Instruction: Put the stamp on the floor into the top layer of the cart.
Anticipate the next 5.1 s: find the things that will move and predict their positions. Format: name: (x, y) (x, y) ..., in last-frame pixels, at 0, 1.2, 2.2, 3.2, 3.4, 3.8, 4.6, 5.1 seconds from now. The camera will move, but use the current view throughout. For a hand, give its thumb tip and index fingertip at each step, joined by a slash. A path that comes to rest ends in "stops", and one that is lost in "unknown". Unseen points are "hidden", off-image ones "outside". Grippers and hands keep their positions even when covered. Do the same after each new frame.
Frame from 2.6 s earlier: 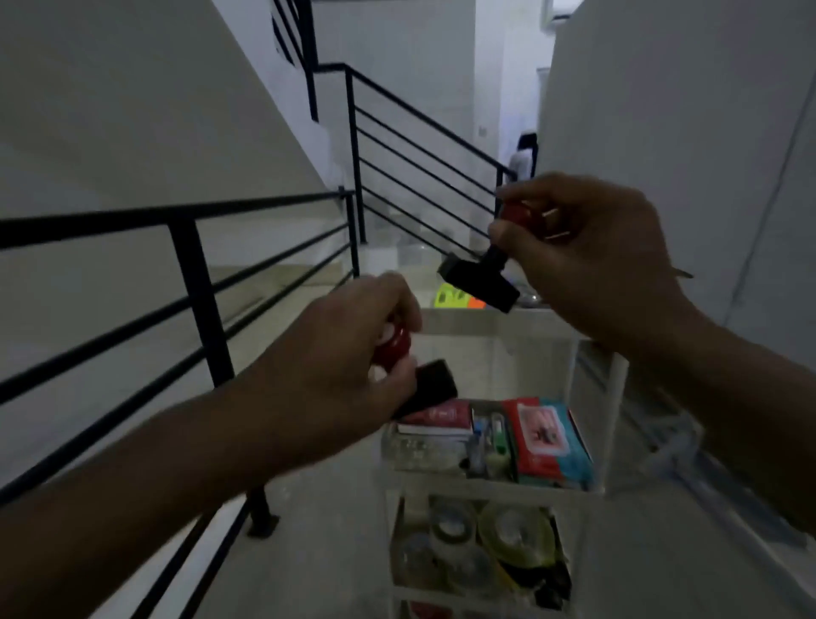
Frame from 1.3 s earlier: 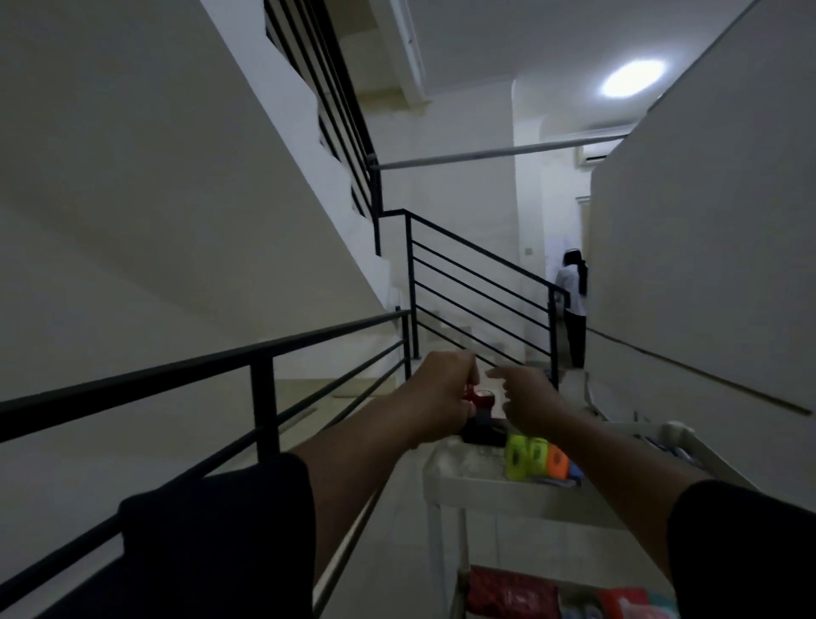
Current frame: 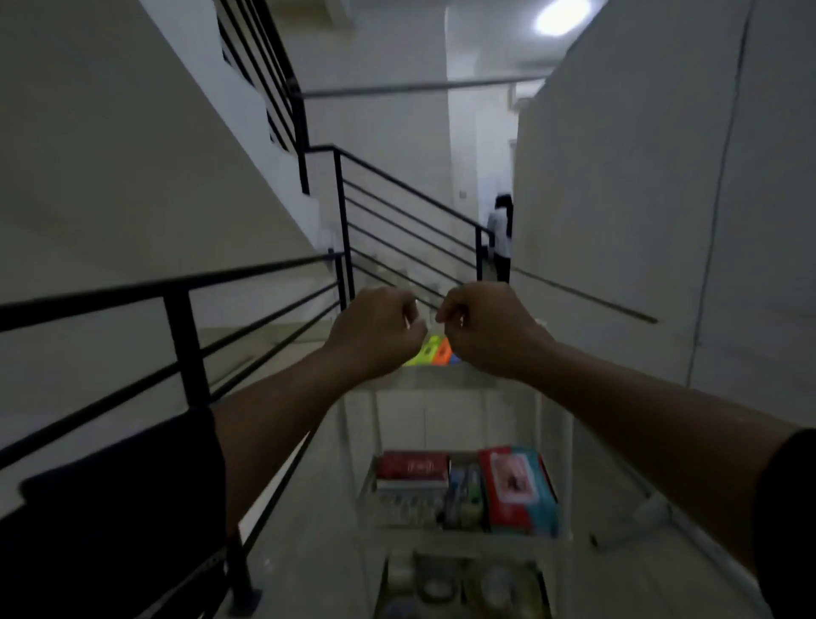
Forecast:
red-handled black stamp: hidden outside outside (419, 341) (401, 276) (373, 327) hidden hidden
red-handled black stamp: hidden outside outside (325, 391) (318, 279) (333, 262) (375, 322) (383, 325)
left hand: (423, 318)/(412, 328) outside outside (342, 364)/(337, 332) (330, 261)/(325, 233) (343, 237)/(345, 217) (374, 301)/(379, 279) (387, 324)/(392, 304)
right hand: (457, 324)/(440, 322) outside outside (407, 331)/(446, 291) (389, 265)/(408, 243) (363, 327)/(371, 300) (416, 312)/(410, 281) (434, 293)/(425, 281)

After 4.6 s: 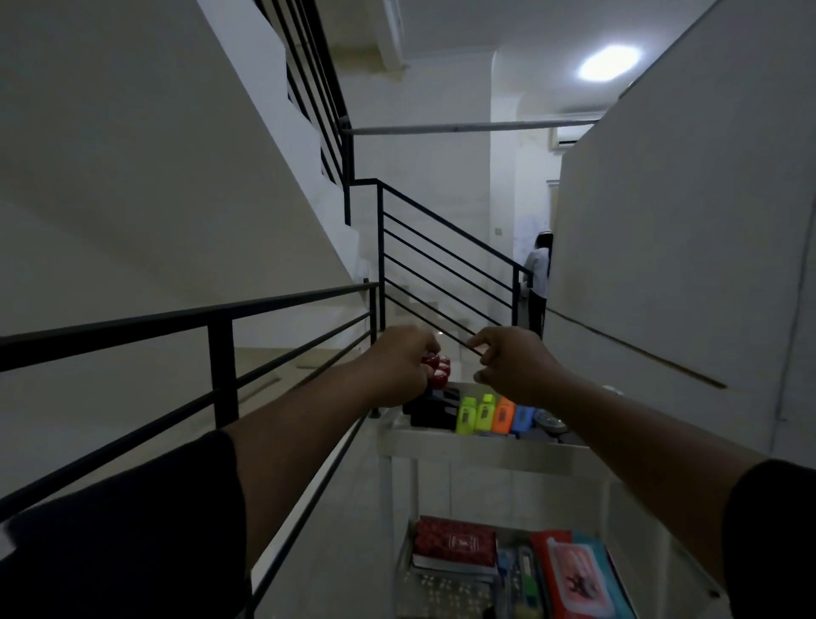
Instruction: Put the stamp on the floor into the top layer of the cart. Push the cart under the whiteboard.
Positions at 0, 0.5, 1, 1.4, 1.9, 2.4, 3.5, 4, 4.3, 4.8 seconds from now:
white four-tier cart: (516, 536) (516, 536) (516, 536) (516, 536) (516, 536) (516, 536) (499, 601) (494, 588) (498, 593) outside
left hand: (434, 367)/(438, 340) (443, 392)/(448, 367) (444, 386)/(438, 383) (450, 506)/(444, 519) unknown
right hand: (476, 379)/(469, 343) (499, 362)/(489, 347) (517, 386)/(501, 366) (575, 469)/(543, 446) unknown

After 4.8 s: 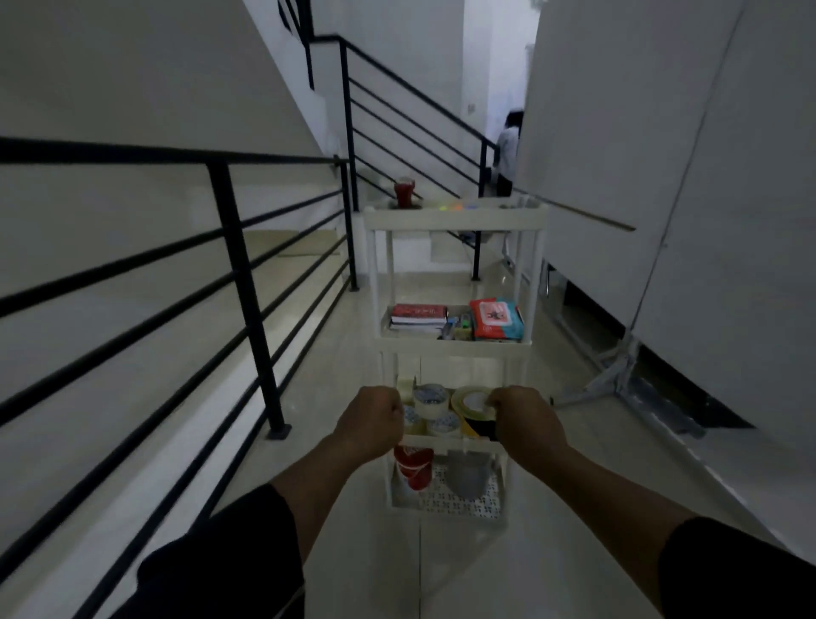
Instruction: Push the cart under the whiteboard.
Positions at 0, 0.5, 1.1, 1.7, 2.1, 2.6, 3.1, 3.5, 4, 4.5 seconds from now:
white four-tier cart: (450, 364) (450, 364) (450, 364) (450, 364) (450, 364) (450, 364) (450, 364) (455, 356) (460, 380) (466, 385)
left hand: (392, 412)/(397, 422) (336, 443)/(354, 444) (422, 116)/(421, 94) unknown
right hand: (482, 421)/(486, 411) (560, 415)/(516, 381) (528, 26)/(504, 28) unknown

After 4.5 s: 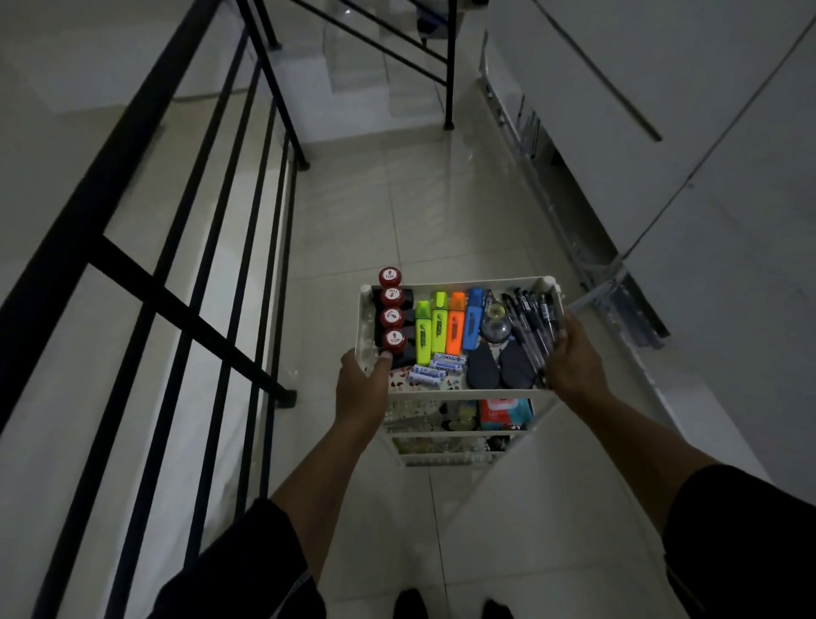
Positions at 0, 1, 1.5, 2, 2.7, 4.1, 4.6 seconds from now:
white four-tier cart: (459, 366) (509, 352) (487, 356) (524, 372) (572, 397) (591, 368) (619, 383)
left hand: (390, 347)/(369, 348) (438, 266)/(437, 272) (413, 240)/(414, 265) (441, 229)/(446, 246) (566, 207)/(560, 234) (589, 205)/(582, 236) (667, 196)/(654, 221)
right hand: (563, 328)/(557, 311) (610, 351)/(623, 331) (593, 334)/(612, 321) (587, 316)/(618, 323) (622, 374)/(653, 385) (738, 351)/(775, 346) (739, 371)/(796, 380)

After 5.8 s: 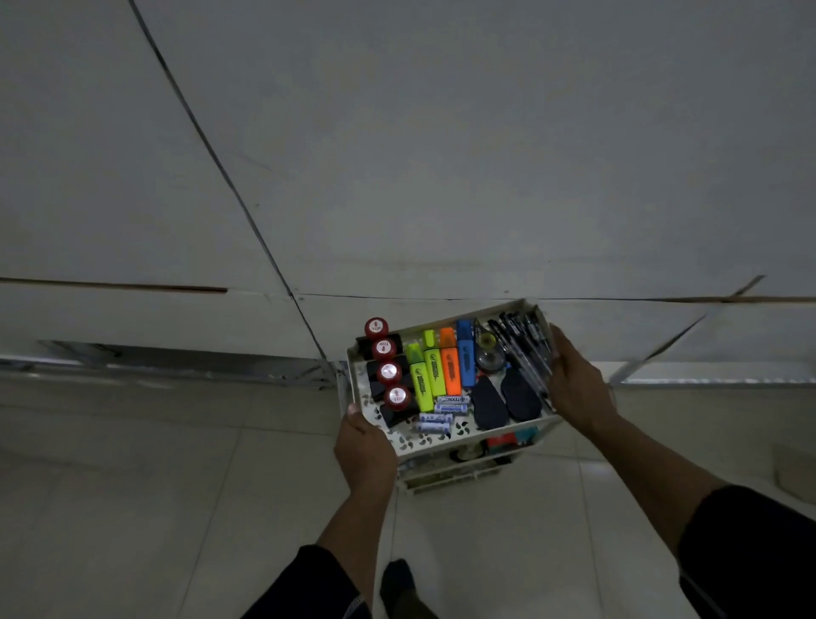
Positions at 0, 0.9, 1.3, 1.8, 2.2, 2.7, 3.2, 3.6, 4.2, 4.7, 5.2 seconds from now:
white four-tier cart: (455, 393) (485, 366) (480, 362) (464, 336) (483, 339) (474, 333) (474, 335) (474, 335) (474, 353) (471, 371) (471, 372)
left hand: (348, 405)/(373, 419) (396, 313)/(409, 335) (386, 301)/(403, 326) (370, 313)/(375, 317) (395, 294)/(406, 311) (392, 302)/(389, 306) (388, 287)/(410, 301) (380, 376)/(393, 375) (404, 392)/(410, 385) (414, 429)/(403, 412) (425, 437)/(416, 411)
right hand: (551, 347)/(547, 323) (597, 364)/(610, 335) (576, 345)/(591, 323) (544, 288)/(547, 268) (574, 296)/(573, 282) (582, 289)/(566, 283) (606, 283)/(583, 283) (566, 412)/(575, 380) (541, 423)/(544, 387) (526, 441)/(536, 415) (514, 448)/(513, 417)

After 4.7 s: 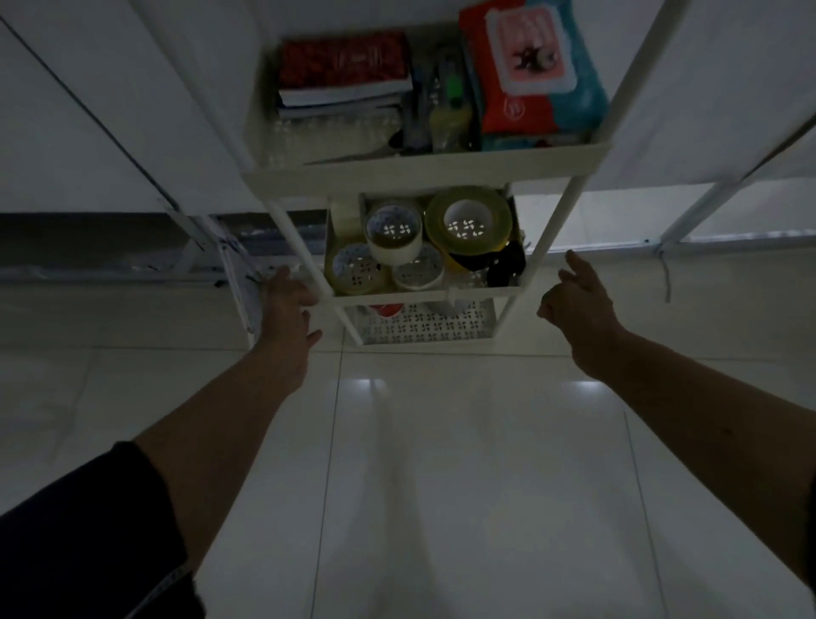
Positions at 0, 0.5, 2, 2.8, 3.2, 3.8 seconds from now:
left hand: (311, 292)/(295, 266) (339, 310)/(324, 265) (346, 324)/(323, 271) unknown
right hand: (544, 303)/(563, 256) (520, 316)/(516, 265) (522, 320)/(518, 264) unknown

